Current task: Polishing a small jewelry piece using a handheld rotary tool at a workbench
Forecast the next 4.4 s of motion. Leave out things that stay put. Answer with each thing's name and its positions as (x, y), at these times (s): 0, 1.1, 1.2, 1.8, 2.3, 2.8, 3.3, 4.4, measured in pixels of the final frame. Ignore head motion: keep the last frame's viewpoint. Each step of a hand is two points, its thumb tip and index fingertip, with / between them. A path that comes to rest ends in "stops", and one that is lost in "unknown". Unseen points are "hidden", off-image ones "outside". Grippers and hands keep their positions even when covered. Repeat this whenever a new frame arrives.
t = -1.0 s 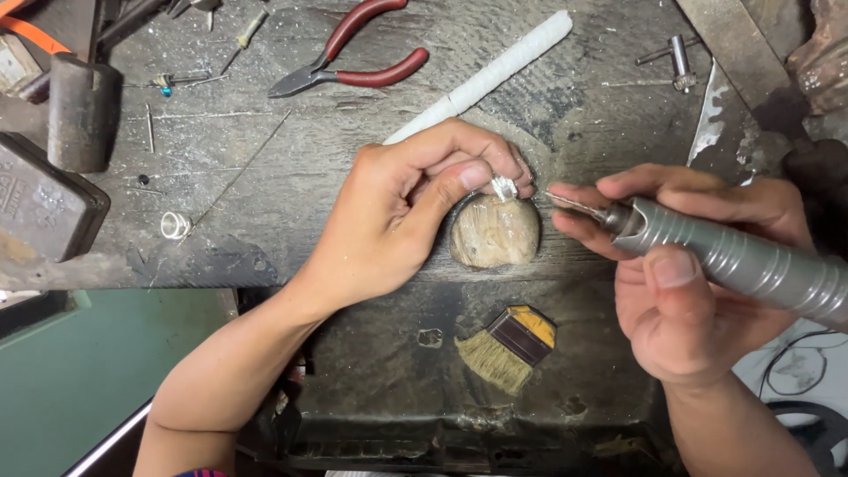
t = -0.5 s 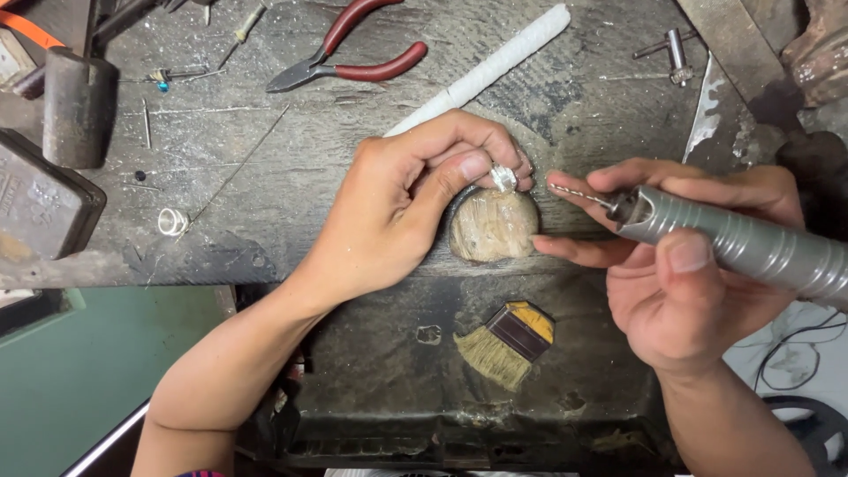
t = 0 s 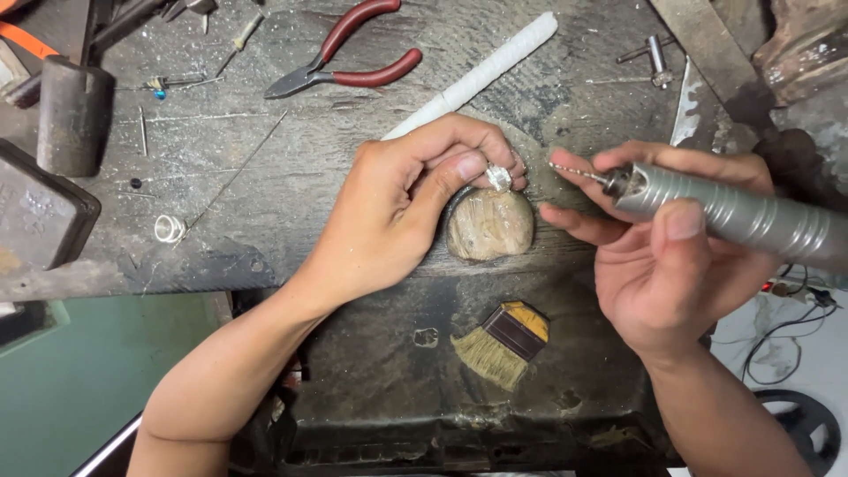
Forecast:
small silver ring: (498, 176) (498, 190) (497, 191) (508, 190) (508, 193) (508, 196) (509, 196) (515, 192)
silver handheld rotary tool: (731, 213) (715, 94) (730, 126) (702, 231) (693, 247) (691, 266) stops
left hand: (480, 153)/(511, 164) (486, 200)/(493, 193) (489, 203)/(494, 191) (497, 192)/(464, 197) (491, 188)/(465, 203) (494, 193)/(465, 205) (500, 191)/(463, 204) (501, 192)/(480, 198)
right hand: (671, 202)/(681, 159) (602, 83)/(635, 53) (629, 119)/(670, 79) (617, 209)/(632, 190) (574, 216)/(612, 201) (570, 224)/(617, 196) (563, 226)/(617, 193) (579, 238)/(632, 196)

